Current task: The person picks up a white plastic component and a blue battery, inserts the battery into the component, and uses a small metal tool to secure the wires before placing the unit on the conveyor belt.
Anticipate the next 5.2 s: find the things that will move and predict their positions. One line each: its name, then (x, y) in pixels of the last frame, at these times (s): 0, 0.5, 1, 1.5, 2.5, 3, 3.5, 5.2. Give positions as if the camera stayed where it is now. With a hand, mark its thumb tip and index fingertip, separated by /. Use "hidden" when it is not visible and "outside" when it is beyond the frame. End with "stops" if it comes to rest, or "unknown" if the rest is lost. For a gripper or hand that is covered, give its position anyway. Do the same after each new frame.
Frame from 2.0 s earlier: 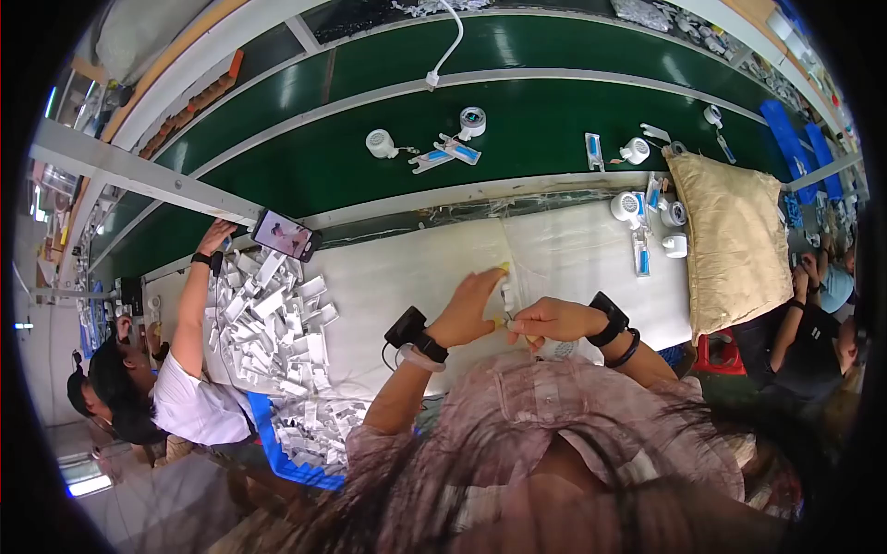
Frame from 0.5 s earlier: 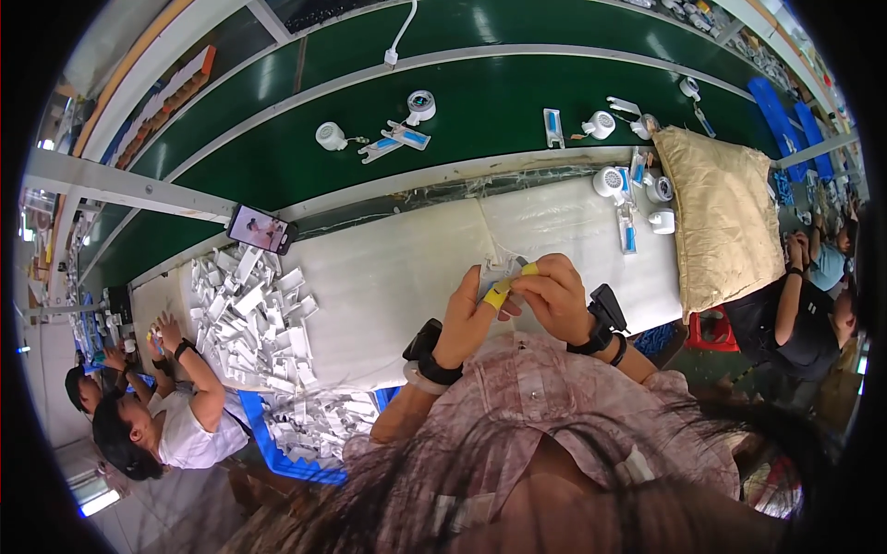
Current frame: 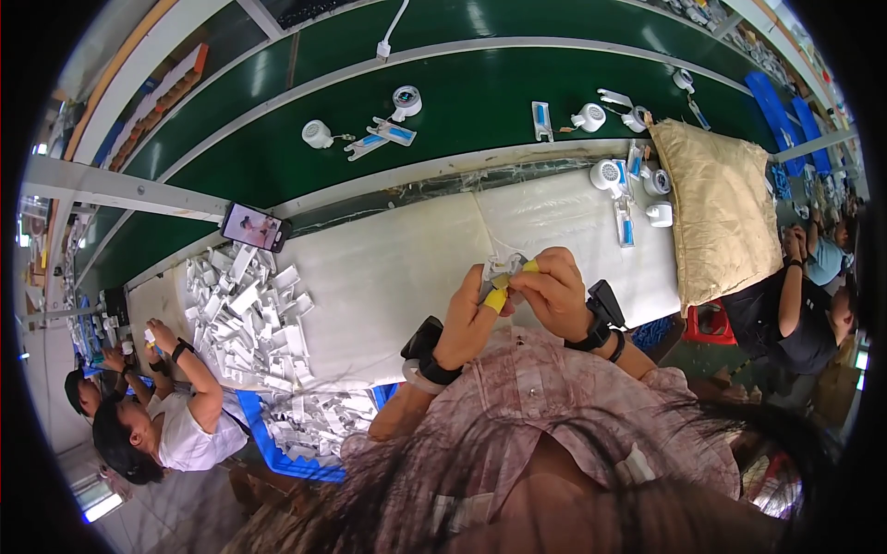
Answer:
white mini fan assembly with blue battery: (502, 273) (495, 279) (483, 264) (448, 202) (390, 93) stops
white mini fan assembly with blue battery: (340, 138) (340, 138) (340, 138) (340, 138) (301, 134) (324, 66) (459, 229) (484, 220)
left hand: (496, 291)/(505, 281) (503, 298)/(507, 278) (494, 287)/(502, 283) (435, 219)/(436, 210) (323, 151)/(316, 159) (410, 231)/(414, 218) (476, 290)/(468, 250) (487, 284)/(497, 263)
right hand: (520, 286)/(516, 279) (520, 291)/(516, 283) (515, 288)/(510, 279) (483, 209)/(482, 206) (496, 244)/(491, 239) (447, 217)/(427, 195) (484, 288)/(471, 275) (507, 278)/(505, 268)

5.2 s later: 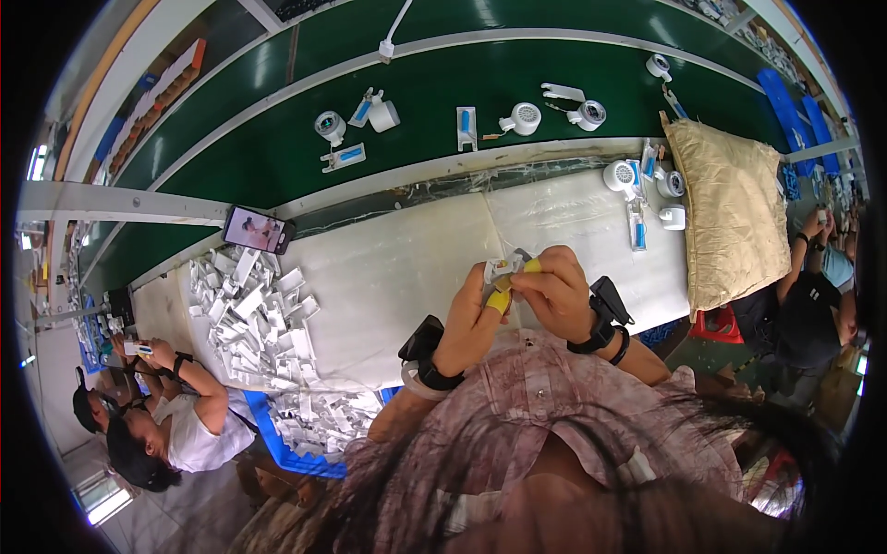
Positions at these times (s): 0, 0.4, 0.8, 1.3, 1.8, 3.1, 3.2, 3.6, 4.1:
white mini fan assembly with blue battery: (504, 273) (499, 272) (497, 270) (482, 255) (396, 138) (306, 132) stops
white mini fan assembly with blue battery: (499, 125) (499, 125) (499, 125) (499, 125) (464, 123) (481, 295) (487, 291) (490, 289) (498, 278)
left hand: (497, 294)/(507, 273) (496, 294)/(505, 275) (499, 294)/(502, 268) (486, 275)/(492, 263) (389, 136)/(404, 140) (478, 273)/(490, 245) (480, 272)/(496, 249) (484, 275)/(497, 256) (491, 288)/(504, 266)
right hand: (518, 287)/(516, 280) (517, 288)/(515, 277) (516, 286)/(513, 274) (503, 277)/(501, 265) (472, 156)/(462, 139) (528, 296)/(519, 286) (526, 282)/(523, 272) (522, 280)/(520, 273) (519, 286)/(516, 278)

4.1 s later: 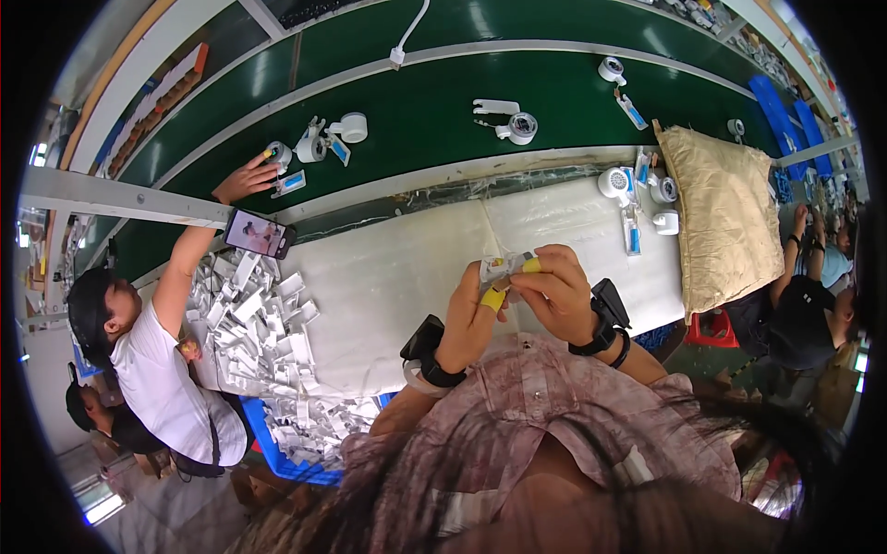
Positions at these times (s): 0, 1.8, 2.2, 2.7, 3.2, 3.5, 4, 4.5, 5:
white mini fan assembly with blue battery: (502, 274) (490, 249) (454, 179) (351, 100) stops
white mini fan assembly with blue battery: (510, 120) (510, 120) (510, 120) (459, 113) (493, 213) (522, 256) (527, 261) (523, 246) (528, 244)
left hand: (491, 289)/(504, 268) (492, 280)/(499, 272) (435, 183)/(448, 187) (402, 187)/(380, 169) (481, 262)/(480, 236) (495, 276)/(499, 258) (496, 272)/(502, 256) (502, 283)/(509, 264) (505, 290)/(516, 270)
right hand: (519, 288)/(516, 279) (513, 282)/(511, 274) (497, 199)/(492, 185) (443, 147)/(451, 147) (501, 239)/(488, 251) (530, 288)/(527, 288) (525, 277)/(527, 266) (521, 283)/(522, 271) (523, 285)/(525, 273)

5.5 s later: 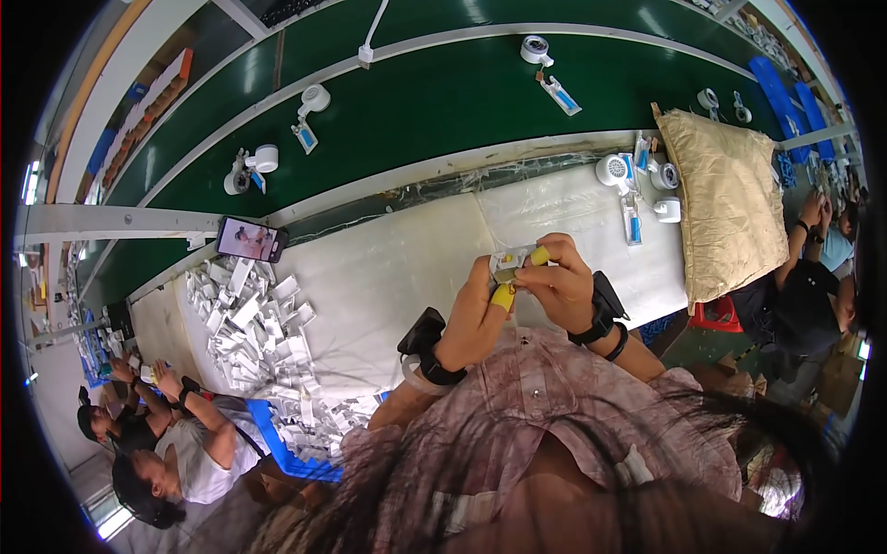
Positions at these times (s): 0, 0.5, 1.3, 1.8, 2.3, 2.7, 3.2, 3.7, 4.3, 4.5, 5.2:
white mini fan assembly with blue battery: (510, 265) (510, 267) (517, 268) (515, 267) (514, 266) (507, 258) (415, 134) (372, 108) stops
white mini fan assembly with blue battery: (547, 73) (547, 73) (547, 73) (547, 73) (547, 73) (547, 73) (547, 73) (490, 70) (549, 307) (532, 364) (527, 351)
left hand: (504, 290)/(507, 269) (512, 297)/(511, 272) (525, 298)/(511, 272) (524, 298)/(510, 270) (510, 285)/(511, 271) (497, 270)/(505, 263) (391, 134)/(399, 133) (467, 150)/(474, 150) (489, 278)/(499, 278) (484, 294)/(492, 286) (491, 270)/(499, 258)
right hand: (517, 283)/(518, 274) (521, 284)/(523, 275) (528, 289)/(527, 277) (526, 288)/(526, 275) (529, 282)/(527, 274) (516, 277)/(516, 270) (515, 135)/(525, 110) (497, 167)/(516, 139) (510, 287)/(506, 275) (524, 304)/(519, 303) (527, 271)/(536, 266)

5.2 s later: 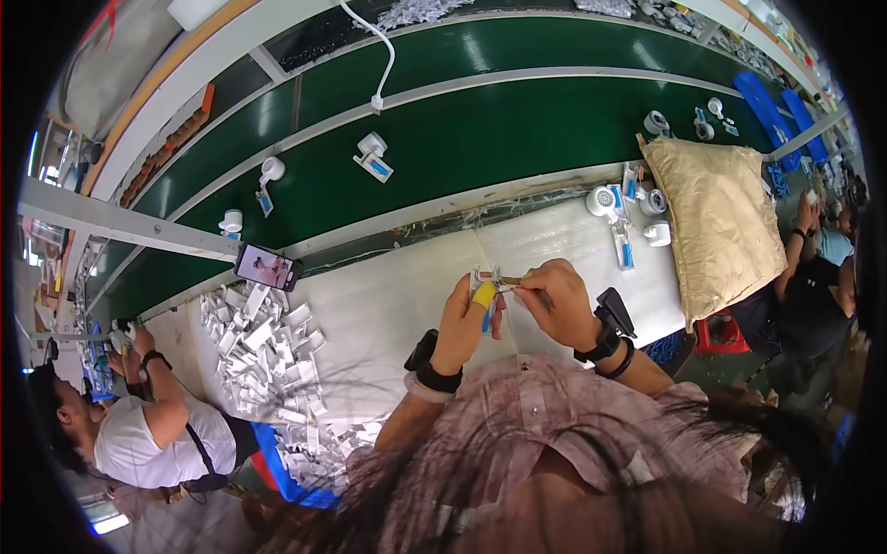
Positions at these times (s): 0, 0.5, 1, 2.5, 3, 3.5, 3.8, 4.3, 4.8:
white mini fan assembly with blue battery: (489, 292) (529, 296) (576, 313) (352, 147) stops
white mini fan assembly with blue battery: (611, 224) (611, 224) (611, 224) (605, 218) (524, 260) (498, 294) (504, 314) (508, 300) (503, 301)
white mini fan assembly with blue battery: (656, 233) (656, 233) (656, 233) (656, 233) (577, 225) stops
left hand: (488, 292)/(495, 283) (506, 313)/(518, 290) (533, 325)/(546, 301) (377, 176)/(358, 168) (524, 289)/(510, 257) (485, 290)/(494, 295) (519, 320)/(518, 299) (501, 309)/(506, 279) (497, 295)/(506, 279)
right hand: (521, 291)/(528, 285) (528, 312)/(529, 302) (551, 320)/(556, 311) (602, 224)/(615, 206) (531, 245)/(531, 261) (519, 297)/(522, 291) (521, 317)/(511, 306) (534, 319)/(526, 310) (531, 294)/(528, 285)

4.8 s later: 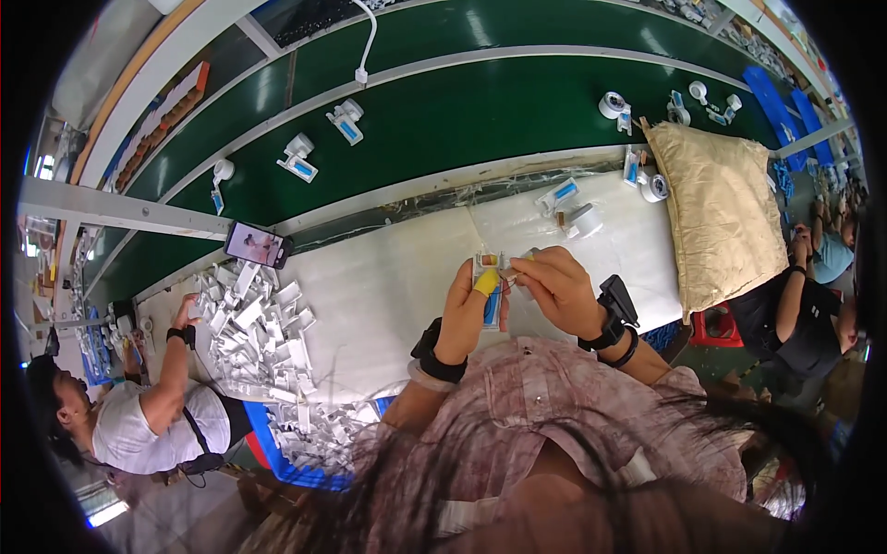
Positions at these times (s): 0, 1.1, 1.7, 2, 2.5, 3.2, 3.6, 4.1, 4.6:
white mini fan assembly with blue battery: (492, 284) (572, 294) (638, 301) (655, 294) (633, 296) (420, 110) (420, 110) (420, 110) hidden
white mini fan assembly with blue battery: (615, 109) (615, 109) (615, 109) (615, 109) (615, 109) (615, 109) (579, 113) (602, 191) (631, 237)
left hand: (487, 276)/(497, 260) (544, 310)/(554, 286) (603, 314)/(604, 290) (622, 303)/(621, 286) (600, 284)/(605, 282) (412, 154)/(401, 148) (507, 209)/(510, 203) (541, 225)/(540, 204) (584, 282)/(594, 262)
right hand: (523, 277)/(520, 268) (562, 310)/(569, 302) (615, 314)/(626, 307) (632, 308)/(644, 300) (624, 294)/(630, 284) (606, 185)/(605, 170) (581, 143)/(580, 139) (575, 214)/(575, 226) (599, 296)/(591, 293)

